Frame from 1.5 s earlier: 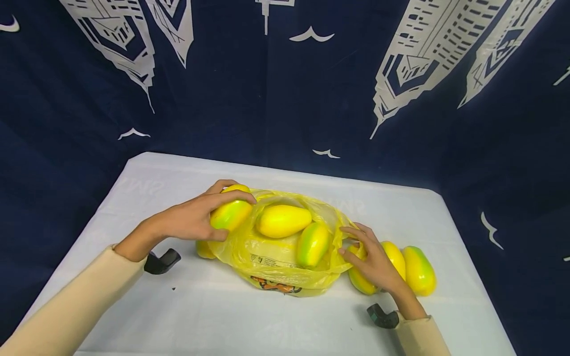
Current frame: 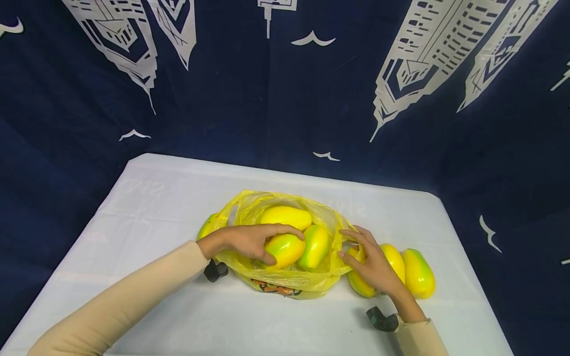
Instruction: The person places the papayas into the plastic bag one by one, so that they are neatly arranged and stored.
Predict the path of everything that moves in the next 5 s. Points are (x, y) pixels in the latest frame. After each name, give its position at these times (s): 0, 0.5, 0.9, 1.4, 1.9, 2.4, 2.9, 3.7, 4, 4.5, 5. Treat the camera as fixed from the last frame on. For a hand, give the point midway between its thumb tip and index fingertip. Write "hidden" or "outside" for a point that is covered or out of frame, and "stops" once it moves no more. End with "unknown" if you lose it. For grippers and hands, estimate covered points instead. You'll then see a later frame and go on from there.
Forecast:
yellow-green papaya: (284, 250) (282, 255) (280, 262) (277, 270) (277, 263) stops
yellow-green papaya: (208, 226) (208, 226) (208, 226) (208, 226) (208, 226) (208, 226) (208, 226) (208, 226) (208, 226) (208, 226) (194, 239)
left hand: (296, 253) (295, 259) (300, 255) (299, 255) (299, 254) (298, 254) (297, 243) (244, 204) (217, 204) (210, 220) (217, 224)

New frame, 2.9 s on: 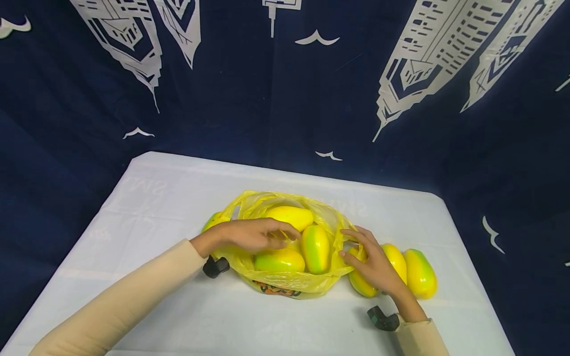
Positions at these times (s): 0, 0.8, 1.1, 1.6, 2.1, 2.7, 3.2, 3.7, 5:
yellow-green papaya: (212, 222) (212, 222) (212, 222) (212, 222) (201, 235) (201, 236) (198, 223) (190, 208) (255, 218)
left hand: (299, 242) (247, 202) (220, 202) (212, 218) (220, 222) (216, 225) (207, 216) (197, 201) (265, 218)

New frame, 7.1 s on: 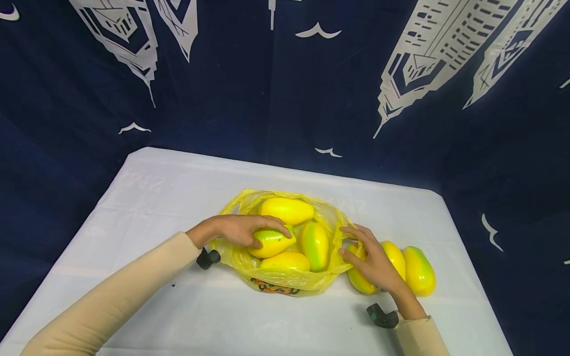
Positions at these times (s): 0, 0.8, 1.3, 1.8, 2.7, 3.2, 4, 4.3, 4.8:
left hand: (281, 242) (281, 241) (281, 240) (273, 213) (223, 206) (240, 228) stops
right hand: (346, 241) (346, 241) (346, 240) (346, 241) (346, 241) (345, 240) (364, 229) (384, 230) (420, 240)

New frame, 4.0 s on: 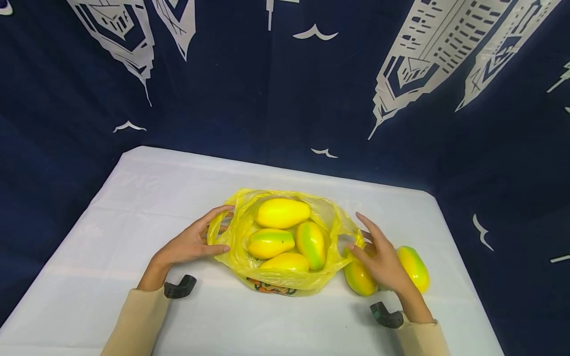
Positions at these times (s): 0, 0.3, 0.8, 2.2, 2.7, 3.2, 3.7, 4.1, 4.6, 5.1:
yellow-green papaya: (415, 268) (415, 268) (415, 268) (413, 270) (416, 260) (416, 247) (398, 229) (378, 218) (350, 208) (301, 216)
right hand: (359, 229) (379, 229) (414, 239) (410, 254) (418, 246) (420, 234) (401, 215) (379, 206) (347, 200) (296, 211)

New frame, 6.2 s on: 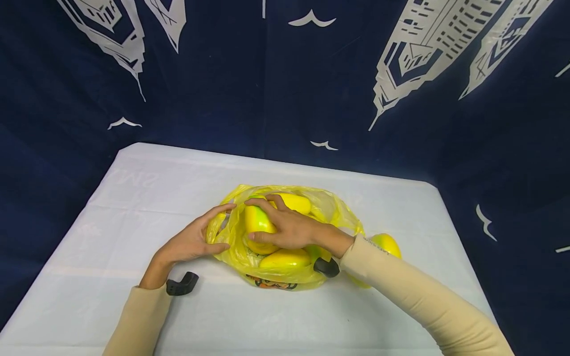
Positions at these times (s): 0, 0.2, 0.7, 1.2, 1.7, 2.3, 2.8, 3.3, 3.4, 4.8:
yellow-green papaya: (260, 226) (258, 227) (256, 227) (250, 225) stops
right hand: (252, 218) (251, 220) (248, 219) (243, 218) (242, 219) (264, 204) (318, 195) (380, 202) (386, 206) (386, 242)

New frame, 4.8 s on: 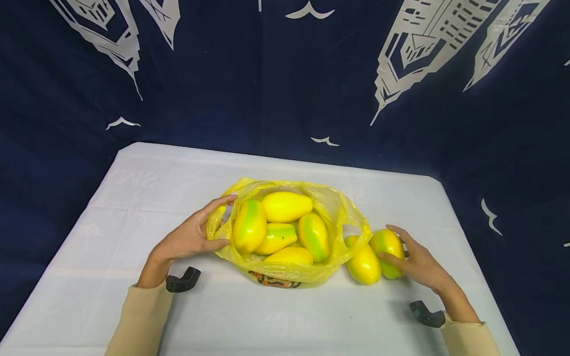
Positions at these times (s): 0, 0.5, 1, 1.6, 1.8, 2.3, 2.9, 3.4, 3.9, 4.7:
yellow-green papaya: (388, 253) (399, 235) (393, 223) (378, 212) (368, 208) (345, 205) (320, 226) (309, 246) stops
right hand: (389, 239) (405, 216) (398, 203) (382, 193) (371, 189) (345, 191) (315, 217) (303, 235) (306, 236) (309, 231)

